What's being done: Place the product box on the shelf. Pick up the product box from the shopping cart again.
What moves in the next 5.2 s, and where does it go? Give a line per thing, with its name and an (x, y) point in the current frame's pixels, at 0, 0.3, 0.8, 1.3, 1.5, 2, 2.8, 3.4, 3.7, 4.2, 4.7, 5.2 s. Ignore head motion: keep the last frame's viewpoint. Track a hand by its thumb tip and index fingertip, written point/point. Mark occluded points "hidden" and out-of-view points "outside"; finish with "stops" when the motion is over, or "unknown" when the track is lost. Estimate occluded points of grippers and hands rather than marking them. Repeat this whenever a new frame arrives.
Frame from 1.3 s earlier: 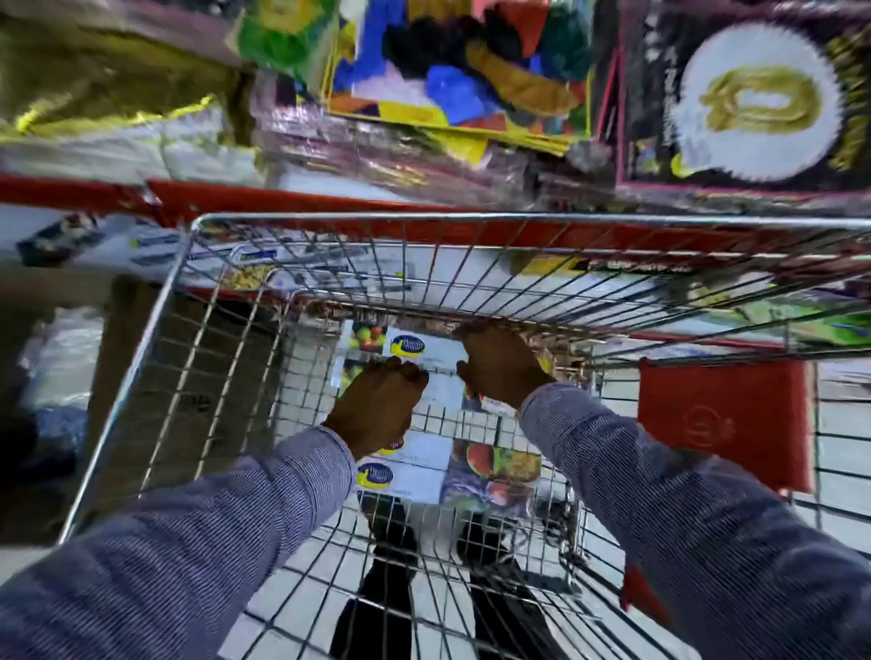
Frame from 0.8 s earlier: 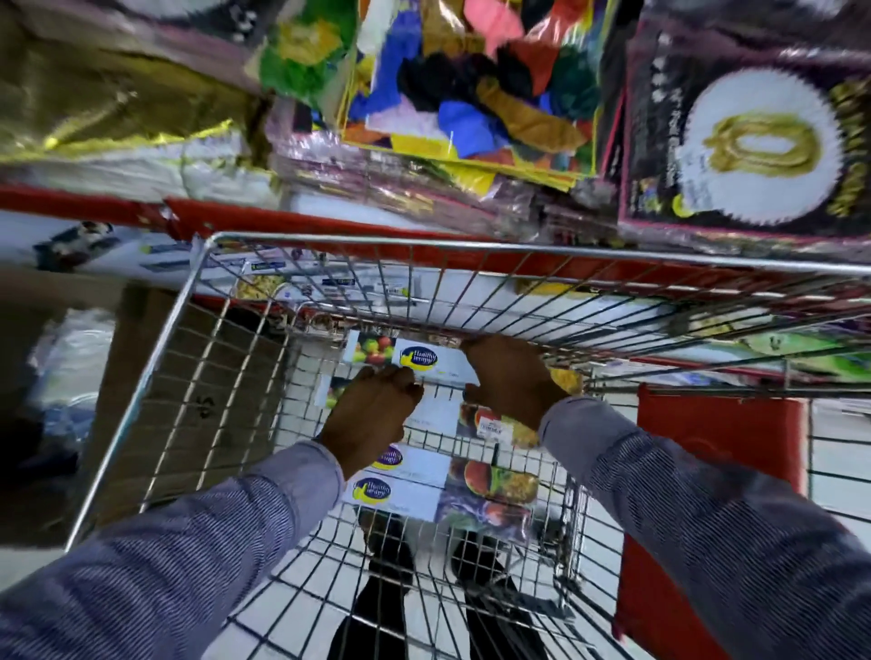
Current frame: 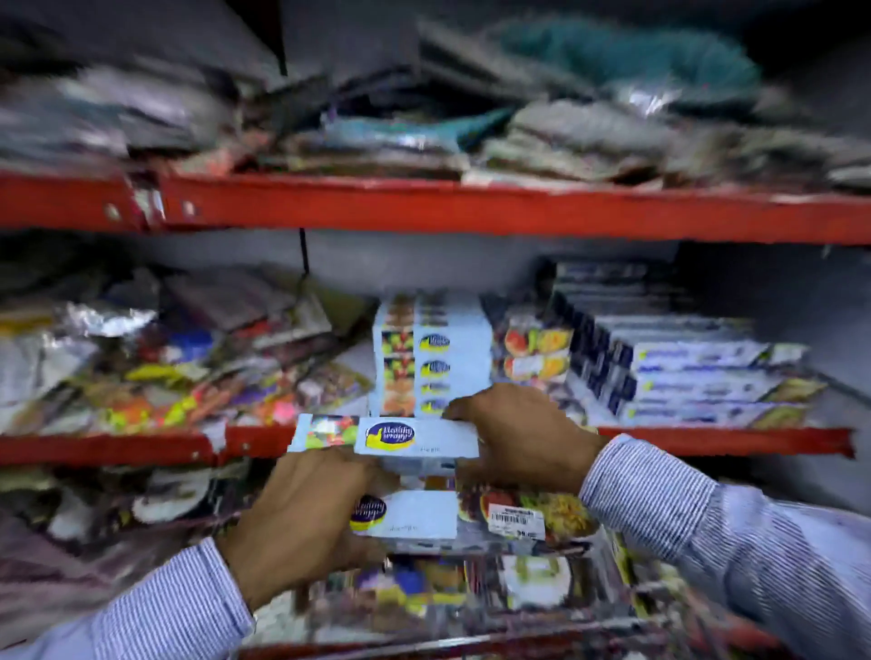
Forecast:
light blue cling film box with fruit pictures: (442, 442) (478, 356) (471, 365) stops
light blue cling film box with price sticker: (442, 520) (465, 441) (463, 446) (466, 433) (471, 405) (474, 391) (477, 388) (483, 395) stops
left hand: (388, 564)/(403, 483) (439, 468)/(438, 406) (446, 459)/(439, 410) (443, 445)/(443, 393) (445, 416)/(446, 372) (453, 395)/(453, 373) (459, 396)/(460, 358) outside outside outside outside outside
right hand: (448, 473)/(446, 426) (484, 375)/(479, 332) (479, 379)/(473, 346) (485, 370)/(483, 352) (492, 355)/(488, 355) (497, 372)/(505, 378) (499, 380)/(496, 355) outside/(485, 601) outside outside outside outside

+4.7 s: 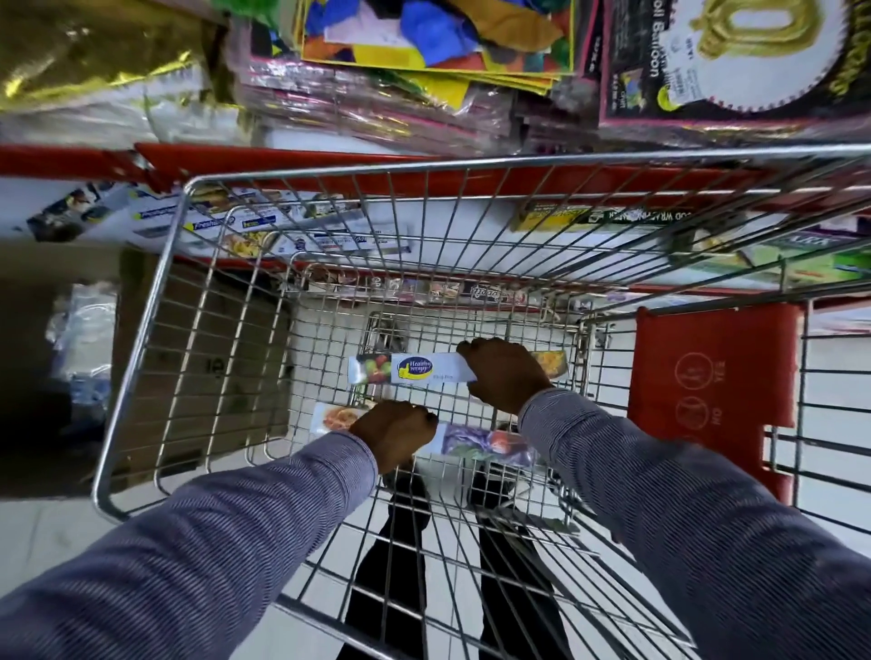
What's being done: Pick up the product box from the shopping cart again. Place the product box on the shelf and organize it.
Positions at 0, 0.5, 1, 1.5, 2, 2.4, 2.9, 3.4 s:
light blue cling film box with fruit pictures: (457, 367) (431, 186) hidden hidden hidden hidden hidden hidden
light blue cling film box with purple end: (425, 435) (413, 373) hidden hidden hidden hidden hidden hidden
left hand: (399, 424)/(411, 421) (401, 398)/(428, 326) unknown
right hand: (476, 381)/(467, 350) (449, 261)/(463, 188) unknown

